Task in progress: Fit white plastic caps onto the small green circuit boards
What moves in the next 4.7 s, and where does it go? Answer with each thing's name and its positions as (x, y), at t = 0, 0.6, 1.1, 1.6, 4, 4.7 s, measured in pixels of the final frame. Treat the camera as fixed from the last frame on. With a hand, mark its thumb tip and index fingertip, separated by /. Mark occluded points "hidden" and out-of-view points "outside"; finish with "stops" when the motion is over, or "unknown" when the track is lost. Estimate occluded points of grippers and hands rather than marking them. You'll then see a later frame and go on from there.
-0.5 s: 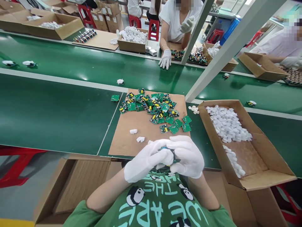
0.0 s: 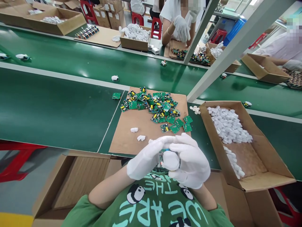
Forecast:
green circuit board: hidden (158, 162) (156, 157) (155, 156) hidden (170, 87)
white plastic cap: hidden (165, 161) (159, 160) (155, 157) hidden (170, 85)
left hand: (169, 146)/(181, 141) (175, 175)/(173, 175) (177, 169)/(171, 175) (167, 144)/(166, 171) (148, 121)/(147, 115) (159, 123)/(157, 112)
right hand: (171, 172)/(174, 154) (168, 169)/(164, 159) (174, 166)/(170, 156) (166, 171)/(165, 165) unknown

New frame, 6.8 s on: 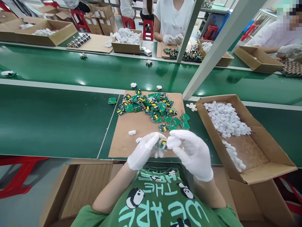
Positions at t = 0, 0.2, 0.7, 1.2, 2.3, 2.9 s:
green circuit board: (161, 144) (158, 147) (157, 151) (163, 154) (172, 167) (161, 160)
white plastic cap: (173, 143) (165, 146) (161, 152) (162, 156) (167, 167) (165, 160)
left hand: (160, 133)/(167, 142) (161, 135)/(162, 146) (161, 132)/(165, 154) (170, 155)/(170, 155) (171, 162)/(170, 170) (173, 170)/(168, 170)
right hand: (172, 145)/(171, 133) (168, 148)/(162, 138) (160, 157)/(158, 155) (163, 164)/(164, 149) (166, 178)/(166, 165) (162, 169)/(163, 153)

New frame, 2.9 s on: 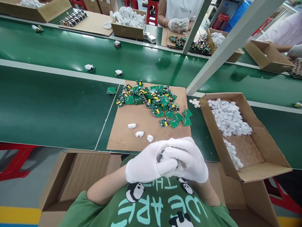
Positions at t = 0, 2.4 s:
green circuit board: (164, 158) (156, 131)
white plastic cap: (169, 159) (161, 132)
left hand: (177, 170)/(172, 170) (142, 122)/(153, 118)
right hand: (164, 167)/(168, 151) (160, 129)/(155, 119)

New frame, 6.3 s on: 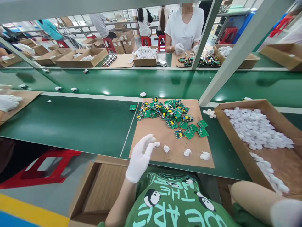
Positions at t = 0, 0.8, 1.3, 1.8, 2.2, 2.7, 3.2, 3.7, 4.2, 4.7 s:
green circuit board: (179, 134) (179, 134) (177, 131) (179, 132) (179, 138) (179, 144) (178, 144) (180, 153) stops
white plastic cap: (187, 152) (187, 152) (186, 152) (194, 148) (199, 147) (199, 149) (182, 148) (183, 151) (181, 155) (183, 158)
left hand: (152, 141)/(153, 134) (173, 146)/(172, 132) (178, 136)/(178, 133) (178, 136)/(179, 128) (186, 142)/(180, 129) (182, 144)/(185, 135) (178, 140)/(183, 134) (185, 144)/(189, 147) (185, 149)/(191, 152) (190, 164)/(194, 162)

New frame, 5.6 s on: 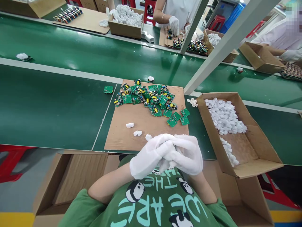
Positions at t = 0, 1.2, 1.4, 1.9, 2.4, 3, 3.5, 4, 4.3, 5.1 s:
green circuit board: (170, 153) (159, 145) (156, 149) hidden hidden (170, 82) (166, 78) stops
white plastic cap: (169, 153) (159, 148) (156, 150) hidden hidden (170, 79) (166, 75) stops
green circuit board: hidden hidden hidden hidden hidden (131, 97) (128, 104) (148, 129) (158, 135) (162, 138)
white plastic cap: (148, 137) (148, 137) (148, 137) (148, 137) (148, 137) (148, 137) (147, 140) (169, 142) (178, 140) (176, 135)
left hand: (173, 139)/(180, 145) (170, 157)/(175, 154) (174, 161)/(176, 150) (167, 139)/(172, 143) (157, 136)/(159, 129) (136, 106)/(136, 97) (132, 104)/(131, 94) (147, 126)/(151, 122) (160, 138)/(160, 127) (158, 136)/(162, 126)
right hand: (168, 157)/(168, 156) (167, 157)/(165, 141) (166, 151)/(161, 142) (162, 156)/(166, 132) (143, 149)/(137, 127) (166, 84)/(168, 80) (147, 141)/(147, 140) (164, 143)/(161, 137) (172, 138)/(174, 137) (170, 140)/(172, 134)

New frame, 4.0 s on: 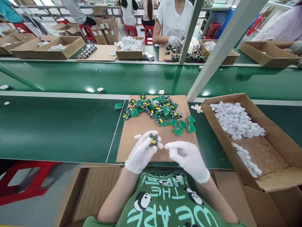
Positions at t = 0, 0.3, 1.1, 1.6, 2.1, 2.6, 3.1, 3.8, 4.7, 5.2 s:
green circuit board: (153, 140) (163, 145) (167, 148) (167, 147) (167, 147) (164, 152) (167, 160) (161, 161) (164, 160) (163, 167)
white plastic cap: (173, 151) (180, 149) (177, 145) (175, 146) (173, 147) (169, 156) (166, 155) (165, 159) (165, 159) (169, 166)
left hand: (152, 137)/(156, 133) (165, 148)/(165, 137) (162, 146)/(166, 136) (165, 152)/(167, 139) (167, 156)/(167, 141) (169, 153)/(174, 148) (174, 157)/(178, 161) (171, 170)/(173, 167) (177, 156)/(172, 163) (173, 181)/(176, 175)
right hand: (170, 153)/(166, 147) (177, 147)/(179, 146) (175, 150)/(176, 143) (174, 150)/(176, 143) (173, 147)/(175, 143) (168, 158)/(170, 150) (169, 170)/(169, 155) (168, 167)/(162, 156) (168, 163)/(168, 157) (170, 174)/(169, 157)

